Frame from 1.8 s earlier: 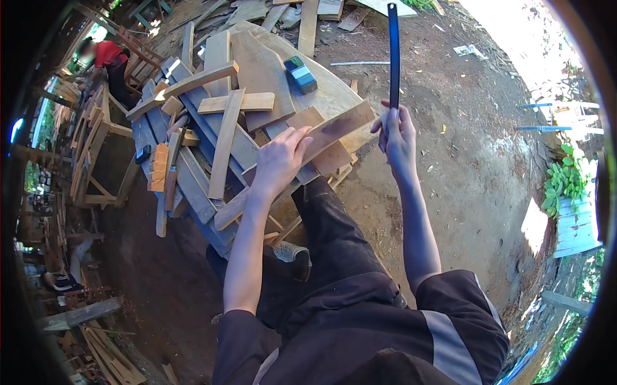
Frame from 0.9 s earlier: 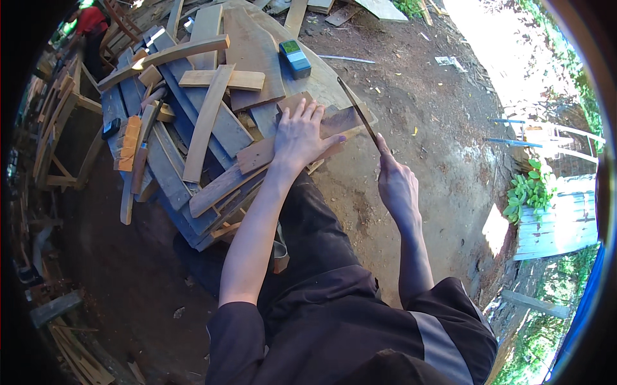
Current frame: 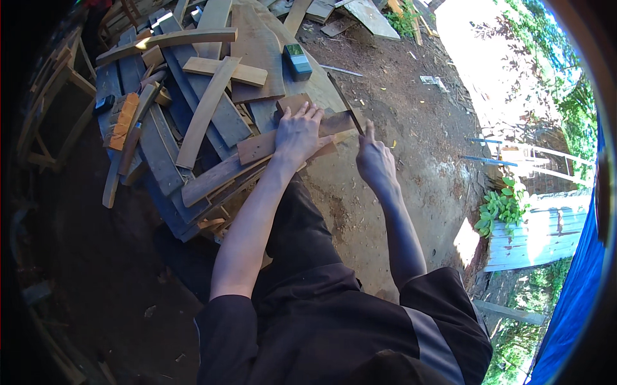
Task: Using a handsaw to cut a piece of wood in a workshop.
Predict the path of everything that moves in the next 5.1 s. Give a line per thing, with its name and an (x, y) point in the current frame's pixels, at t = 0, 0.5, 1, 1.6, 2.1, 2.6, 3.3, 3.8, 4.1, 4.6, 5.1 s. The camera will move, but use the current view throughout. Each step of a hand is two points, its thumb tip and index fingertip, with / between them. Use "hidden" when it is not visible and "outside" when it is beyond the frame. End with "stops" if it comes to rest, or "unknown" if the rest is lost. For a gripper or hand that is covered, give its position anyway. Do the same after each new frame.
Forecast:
dark hacksaw blade: (348, 107) (354, 116) (351, 110) (345, 103) (358, 129) (358, 134) (352, 113) (351, 97) (344, 94) (338, 103) (337, 93)
thin flat reddish-brown plank: (297, 136) (297, 137) (299, 136) (297, 140) (297, 136) (295, 130) (295, 130) (297, 124) (291, 116) (290, 124) (290, 123)
long thick curved wooden rail: (251, 161) (251, 161) (251, 161) (251, 161) (251, 161) (251, 161) (254, 152) (263, 151) (266, 147) stops
left hand: (333, 137)/(320, 107) (331, 137)/(317, 108) (331, 139)/(323, 110) (332, 140)/(319, 114) (329, 140)/(315, 111) (317, 143)/(303, 118) (326, 143)/(303, 121) (321, 133)/(302, 112) (317, 123)/(305, 108) (323, 135)/(306, 114) (326, 131)/(308, 113)
right hand: (367, 143)/(366, 133) (372, 151)/(375, 158) (363, 142)/(365, 148) (355, 133)/(359, 142) (371, 164)/(374, 174) (368, 169)/(369, 179) (359, 146)/(360, 153) (354, 140)/(355, 148) (348, 135)/(349, 144) (349, 140)/(350, 148) (344, 136)/(347, 143)

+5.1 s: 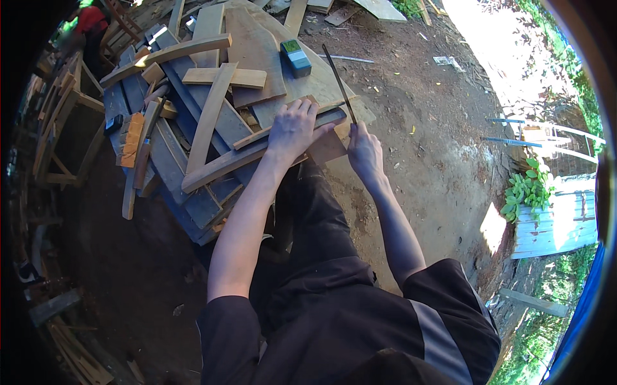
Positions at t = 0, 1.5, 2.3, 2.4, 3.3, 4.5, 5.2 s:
dark hacksaw blade: (340, 85) (343, 83) (347, 103) (354, 108) (352, 91) (356, 111) (356, 104)
long thick curved wooden rail: (264, 147) (264, 134) (259, 137) (262, 139) (266, 131) (278, 137) (279, 137)
right hand: (353, 128)/(357, 135) (356, 118)/(361, 126) (362, 138)/(366, 142) (367, 144)/(371, 149) (357, 123)/(359, 130) (366, 146)/(370, 152) (371, 144)/(374, 149)

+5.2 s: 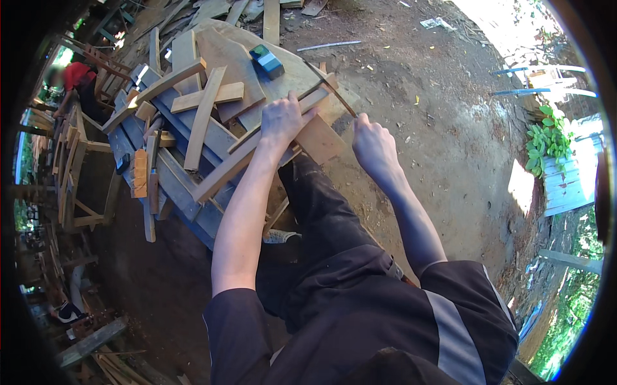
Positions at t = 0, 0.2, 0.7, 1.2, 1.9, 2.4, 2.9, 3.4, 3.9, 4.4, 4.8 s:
dark hacksaw blade: (333, 90) (325, 84) (323, 86) (319, 76) (318, 70) (324, 89) (331, 105) (312, 78) (333, 106) (309, 75) (331, 103)
right hand: (358, 125)/(363, 129) (355, 119)/(357, 118) (342, 119)/(343, 116) (341, 108)/(342, 104) (338, 109)/(341, 109) (350, 131)/(355, 132) (356, 152)/(358, 151) (336, 114)/(337, 111) (356, 153)/(358, 152) (332, 114)/(333, 110) (356, 152)/(357, 149)

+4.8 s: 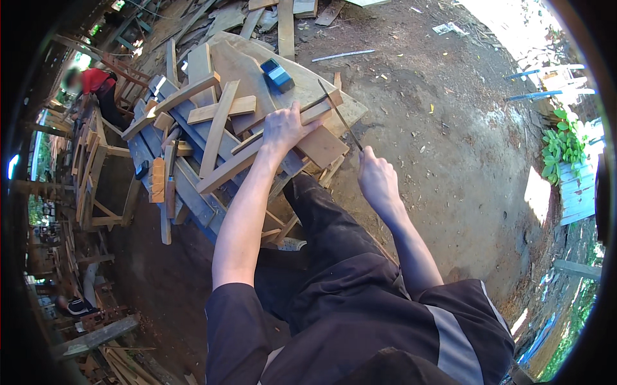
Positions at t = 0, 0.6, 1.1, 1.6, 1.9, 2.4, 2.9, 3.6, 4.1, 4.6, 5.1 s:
dark hacksaw blade: (340, 115) (336, 113) (323, 92) (334, 115) (323, 87) (340, 123) (327, 96) (323, 95) (340, 110) (321, 76) (336, 94)
right hand: (366, 163)/(367, 159) (358, 161)/(361, 158) (339, 126)/(341, 120) (351, 160)/(357, 162) (343, 122)/(344, 117) (361, 167)/(367, 169) (342, 130)/(343, 128) (342, 126)/(344, 125) (361, 151)/(366, 153) (343, 112)/(349, 113) (355, 130)/(363, 134)

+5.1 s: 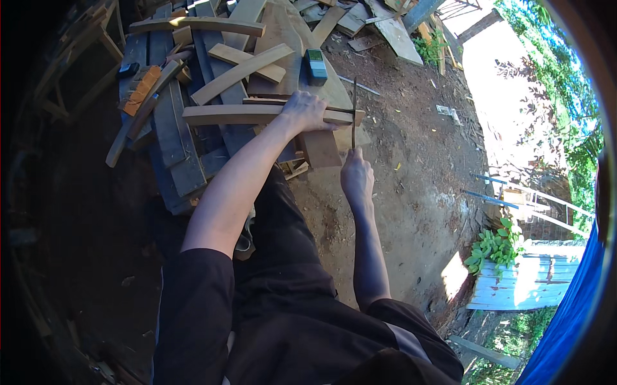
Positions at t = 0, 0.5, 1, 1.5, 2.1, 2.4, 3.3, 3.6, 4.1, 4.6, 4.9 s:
dark hacksaw blade: (354, 115) (354, 95) (362, 100) (359, 112) (354, 129) (359, 106) (350, 130) (356, 108) (353, 123) (350, 134) (354, 103)
right hand: (351, 152)/(353, 158) (357, 128)/(358, 135) (355, 137)/(356, 143) (360, 146)/(361, 155) (354, 170)/(355, 177) (358, 140)/(358, 144) (349, 170)/(351, 177) (357, 142)/(358, 148) (353, 163)/(353, 171) (348, 173)/(349, 181) (356, 135)/(357, 143)

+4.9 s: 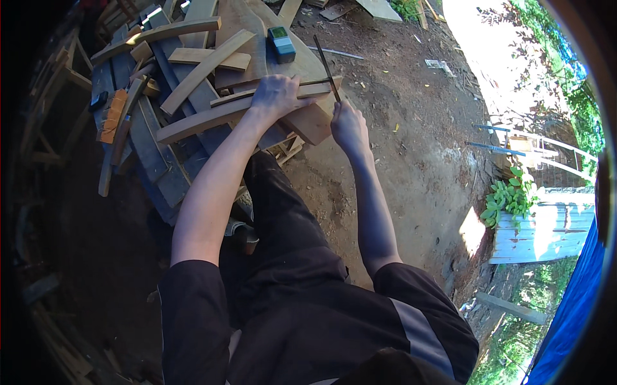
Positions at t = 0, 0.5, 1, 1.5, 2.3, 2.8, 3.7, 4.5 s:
dark hacksaw blade: (328, 71) (329, 109) (323, 83) (318, 70) (324, 91) (321, 101) (316, 100) (328, 100)
thin flat reddish-brown plank: (277, 88) (270, 85) (273, 85) (269, 85) (271, 86) (269, 86) (261, 84) (268, 85)
long thick curved wooden rail: (243, 108) (237, 103) (240, 104) (236, 103) (238, 99) (235, 101) (230, 102) (235, 101)
left hand: (316, 101)/(292, 88) (308, 97)/(285, 84) (311, 100)/(287, 83) (307, 97)/(281, 83) (306, 102)/(281, 86) (306, 104)/(282, 85) (296, 95)/(271, 82) (307, 98)/(295, 75)
right hand: (338, 104)/(340, 112) (337, 149)/(340, 155) (327, 122)/(328, 122) (329, 107)/(330, 108) (333, 136)/(333, 135) (327, 149)/(329, 149) (323, 148)/(325, 151) (339, 145)/(338, 147)

